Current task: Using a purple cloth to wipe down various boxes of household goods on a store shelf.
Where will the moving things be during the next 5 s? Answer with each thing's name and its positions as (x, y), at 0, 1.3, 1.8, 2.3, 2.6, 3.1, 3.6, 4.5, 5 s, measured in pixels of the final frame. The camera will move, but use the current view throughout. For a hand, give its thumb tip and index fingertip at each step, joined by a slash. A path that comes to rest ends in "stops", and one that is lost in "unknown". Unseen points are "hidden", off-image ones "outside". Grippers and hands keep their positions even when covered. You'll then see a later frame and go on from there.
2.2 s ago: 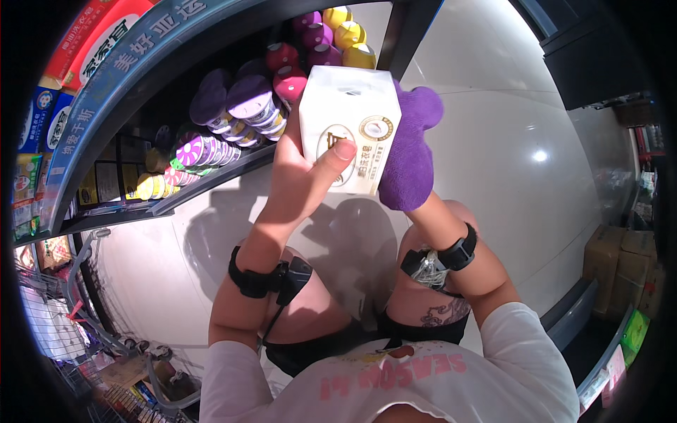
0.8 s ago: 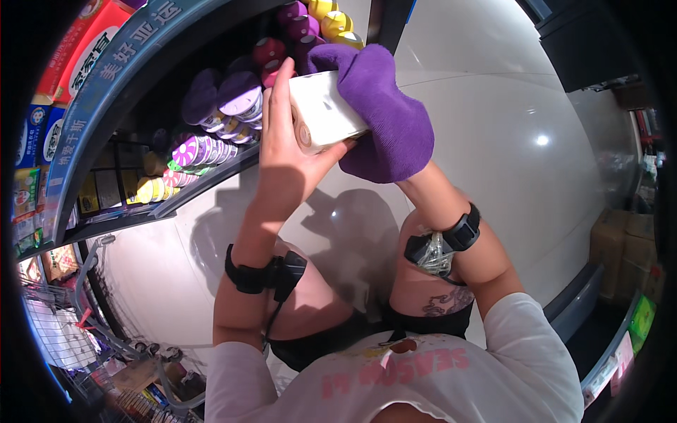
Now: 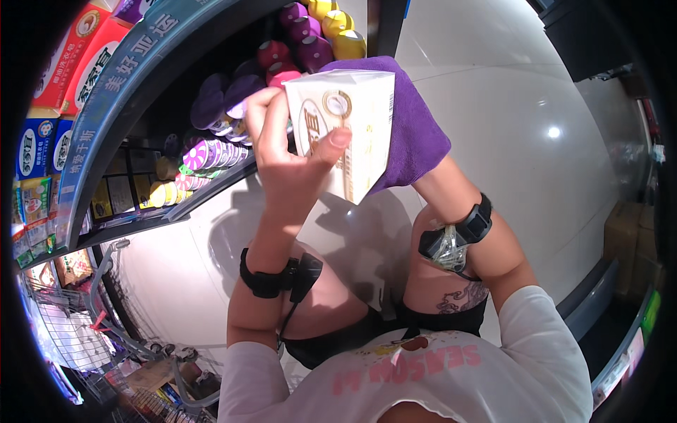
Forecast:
white soap box: (342, 131) (353, 129) (347, 114) (322, 107) (319, 97) (269, 139) hidden hidden hidden
purple cloth: (410, 127) (406, 138) (424, 117) (411, 111) (401, 136) (353, 145) (310, 164) (313, 168) (298, 148)
left hand: (350, 128)/(293, 75) (351, 121)/(314, 77) (341, 121)/(310, 85) (249, 115)/(309, 73) (250, 115)/(295, 87) (271, 146)/(237, 97) unknown
right hand: (356, 99)/(336, 85) (368, 86)/(342, 91) (379, 81)/(381, 79) (358, 91)/(350, 57) (345, 135)/(342, 72) (302, 133)/(307, 97) (269, 157)/(268, 148) (278, 164)/(271, 158) (248, 121)/(233, 118)

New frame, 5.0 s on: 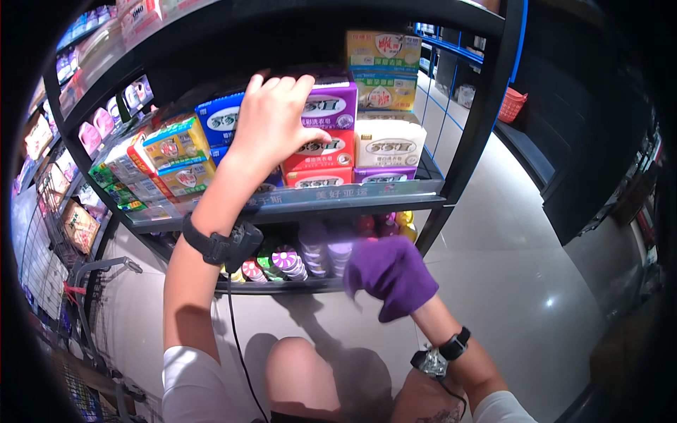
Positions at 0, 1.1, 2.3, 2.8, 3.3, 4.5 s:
purple soap box: (320, 104) (345, 253) (344, 285) (360, 278) (348, 285) (366, 284)
purple cloth: (389, 275) (387, 256) (382, 290) (393, 285) (384, 282) (388, 314)
left hand: (324, 131)/(307, 81) (323, 247)/(336, 236) (327, 269)/(345, 269) (368, 290)/(355, 262) (353, 299)/(345, 266) (359, 309)/(346, 261)
right hand: (372, 256)/(365, 252) (366, 237)/(365, 220) (367, 258)/(352, 266) (381, 260)/(377, 253) (376, 263)/(370, 253) (372, 268)/(357, 265)

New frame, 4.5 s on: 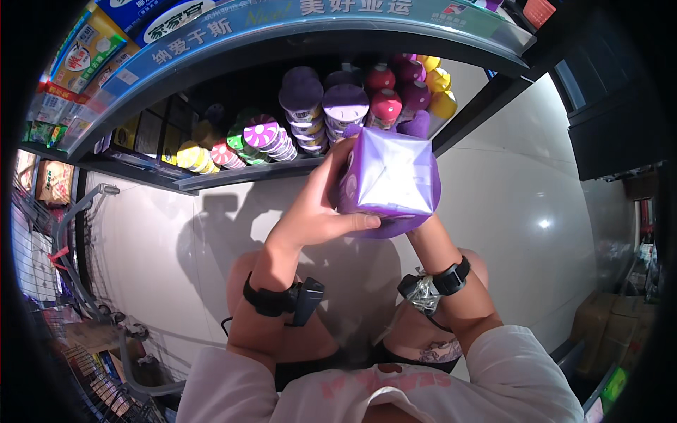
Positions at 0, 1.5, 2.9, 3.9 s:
purple soap box: (389, 176) (370, 176) (354, 161) (362, 160)
purple cloth: (413, 220) (429, 178) (410, 179) (431, 168)
left hand: (379, 223)/(357, 135) (377, 184)/(345, 123) (367, 166)/(332, 119) (378, 181)/(335, 120)
right hand: (394, 147)/(370, 142) (383, 162)/(394, 126) (392, 167)/(392, 137) (422, 152)/(408, 123)

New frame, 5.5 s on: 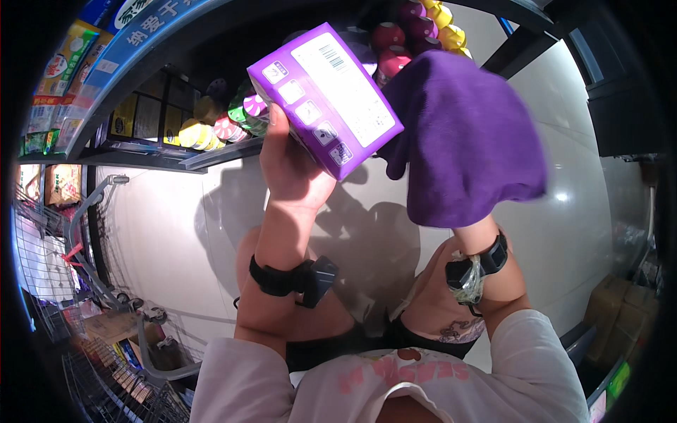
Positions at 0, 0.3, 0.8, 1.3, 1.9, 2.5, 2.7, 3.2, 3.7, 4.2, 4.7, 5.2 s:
purple soap box: (326, 102) (331, 98) (351, 114) (356, 114) (365, 135) (381, 143) (382, 143) stops
purple cloth: (468, 137) (432, 157) (410, 163) (390, 152) (407, 153) (439, 113) (442, 116) (448, 105) stops
left hand: (264, 106)/(311, 66) (271, 101)/(317, 67) (372, 115)/(343, 83) (377, 120)/(355, 87) (369, 136)/(360, 94) (394, 182)/(357, 99) (396, 188)/(355, 101) (393, 194)/(347, 103) unknown
right hand: (398, 152)/(413, 95) (379, 139)/(388, 89) (374, 132)/(377, 94) (393, 104)/(381, 91) (411, 106)/(395, 83) (434, 134)/(408, 93) (439, 130)/(412, 97) (468, 122)/(429, 105) (449, 152)/(412, 86) (452, 161)/(411, 86) (466, 161)/(423, 89) (458, 156)/(420, 86)

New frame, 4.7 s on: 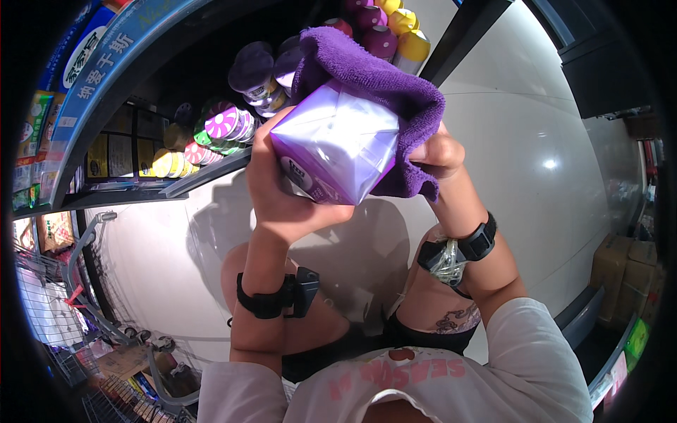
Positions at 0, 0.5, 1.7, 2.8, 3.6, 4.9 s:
purple soap box: (335, 143) (335, 144) (342, 157) (339, 145) (347, 144) (345, 138)
purple cloth: (400, 95) (400, 94) (392, 90) (399, 107) (389, 98) (386, 107)
left hand: (353, 194)/(290, 109) (352, 197)/(287, 111) (371, 194)/(302, 114) (360, 175)/(299, 118) (360, 170)/(314, 118) (367, 174)/(312, 114)
right hand: (422, 150)/(364, 82) (413, 147)/(362, 79) (404, 130)/(366, 65) (374, 102)/(359, 83) (366, 100)/(354, 87) (379, 90)/(353, 92)

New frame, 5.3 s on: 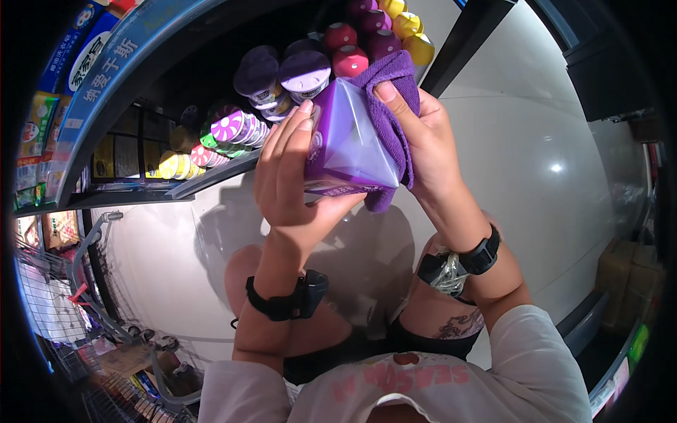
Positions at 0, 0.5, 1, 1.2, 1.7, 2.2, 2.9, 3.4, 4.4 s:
purple soap box: (349, 140) (339, 135) (274, 129) (268, 125) (241, 131) (264, 127) (317, 157) (357, 151) (307, 139)
purple cloth: (389, 114) (390, 112) (370, 140) (383, 120) (376, 124) (354, 167) (396, 155) (412, 156) (386, 186)
left hand: (368, 173)/(308, 118) (356, 166)/(293, 116) (310, 161)/(237, 116) (247, 141)/(242, 110) (211, 147)/(228, 110) (235, 126)/(259, 100) (265, 138)/(317, 120) (303, 125)/(340, 126) (233, 137)/(292, 107)
right hand: (385, 81)/(363, 90) (386, 83)/(359, 89) (379, 91)/(360, 92) (365, 89)/(342, 79) (338, 136)/(327, 84) (323, 174)/(317, 122) (371, 125)/(365, 100) (366, 132)/(361, 108) (337, 183)/(334, 138)

